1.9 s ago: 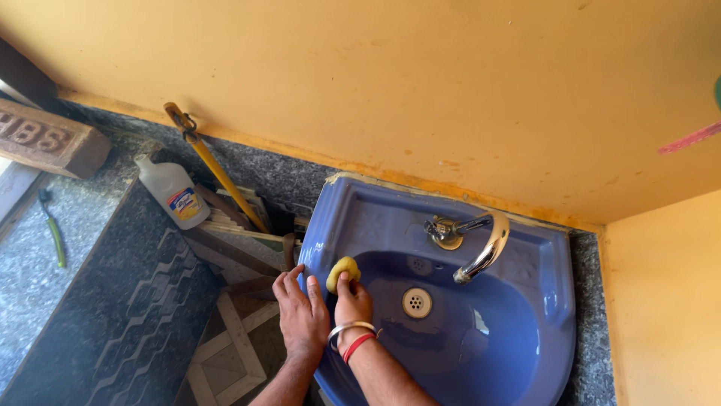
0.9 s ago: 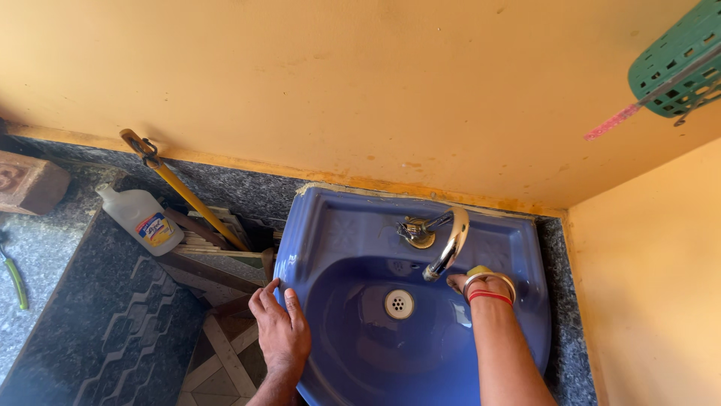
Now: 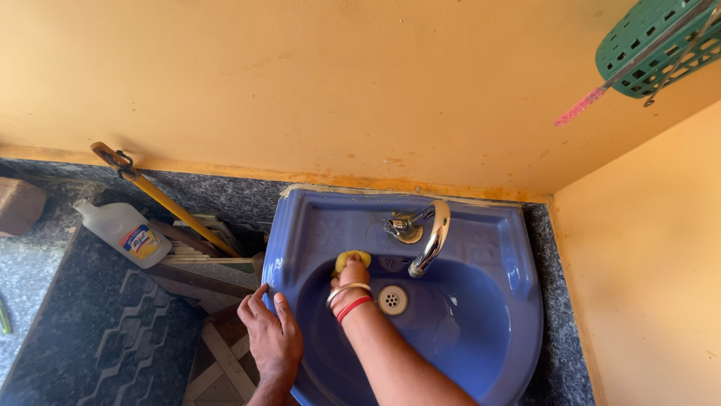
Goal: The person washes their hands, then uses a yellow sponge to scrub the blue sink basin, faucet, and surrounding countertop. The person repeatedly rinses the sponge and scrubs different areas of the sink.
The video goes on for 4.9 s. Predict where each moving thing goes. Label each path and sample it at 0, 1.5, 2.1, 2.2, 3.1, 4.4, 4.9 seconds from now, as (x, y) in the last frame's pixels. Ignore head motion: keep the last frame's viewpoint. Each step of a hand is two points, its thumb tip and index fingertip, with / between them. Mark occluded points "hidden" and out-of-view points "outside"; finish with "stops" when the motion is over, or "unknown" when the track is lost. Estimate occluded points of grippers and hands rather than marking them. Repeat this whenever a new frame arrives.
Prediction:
yellow sponge: (353, 263) (461, 277) (475, 245) (471, 243) (490, 244) (416, 237) (420, 208)
right hand: (353, 254)/(342, 263) (472, 277)/(458, 274) (476, 261)/(489, 237) (464, 252)/(485, 226) (489, 259)/(492, 242) (445, 264)/(415, 250) (434, 210)/(416, 200)

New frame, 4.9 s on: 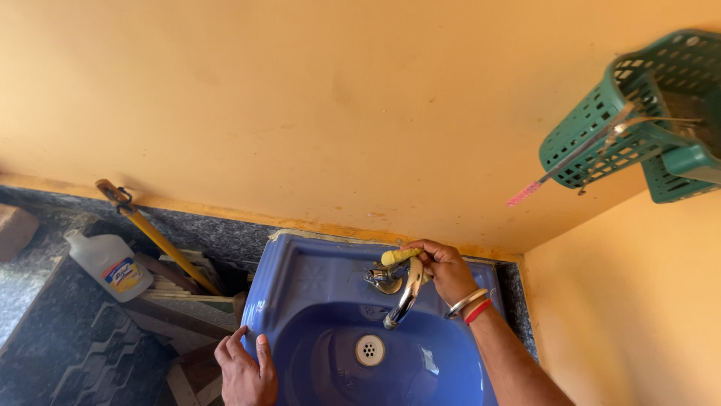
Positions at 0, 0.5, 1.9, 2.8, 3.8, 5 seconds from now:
yellow sponge: (404, 258) (393, 266) (414, 275) (374, 308) (304, 280) (335, 290)
right hand: (417, 261)/(401, 251) (403, 272)/(395, 261) (420, 281)/(434, 258) (369, 316)/(378, 299) (295, 291)/(297, 270) (329, 294)/(331, 274)

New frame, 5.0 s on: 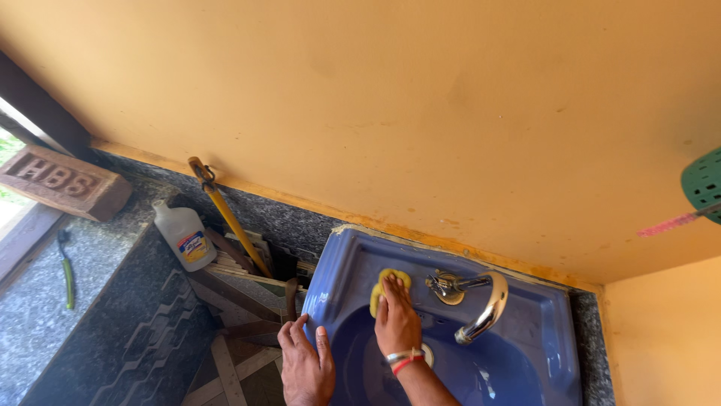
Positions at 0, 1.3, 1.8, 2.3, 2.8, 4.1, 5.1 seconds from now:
yellow sponge: (389, 291) (310, 278) (358, 267) (357, 292) (423, 304) (427, 313) (519, 314)
right hand: (383, 294)/(387, 274) (305, 293)/(303, 289) (354, 267)/(356, 249) (354, 301)/(354, 280) (420, 313)/(425, 292) (428, 323)/(426, 302) (513, 321)/(513, 299)

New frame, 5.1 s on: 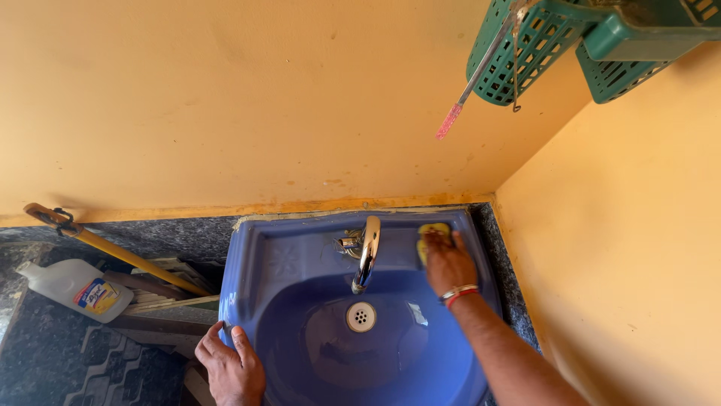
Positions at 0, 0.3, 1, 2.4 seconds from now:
yellow sponge: (434, 242) (447, 257) (439, 273) (436, 359)
right hand: (430, 250)/(426, 231) (448, 275)/(441, 254) (441, 290)/(431, 264) (449, 372)/(430, 364)

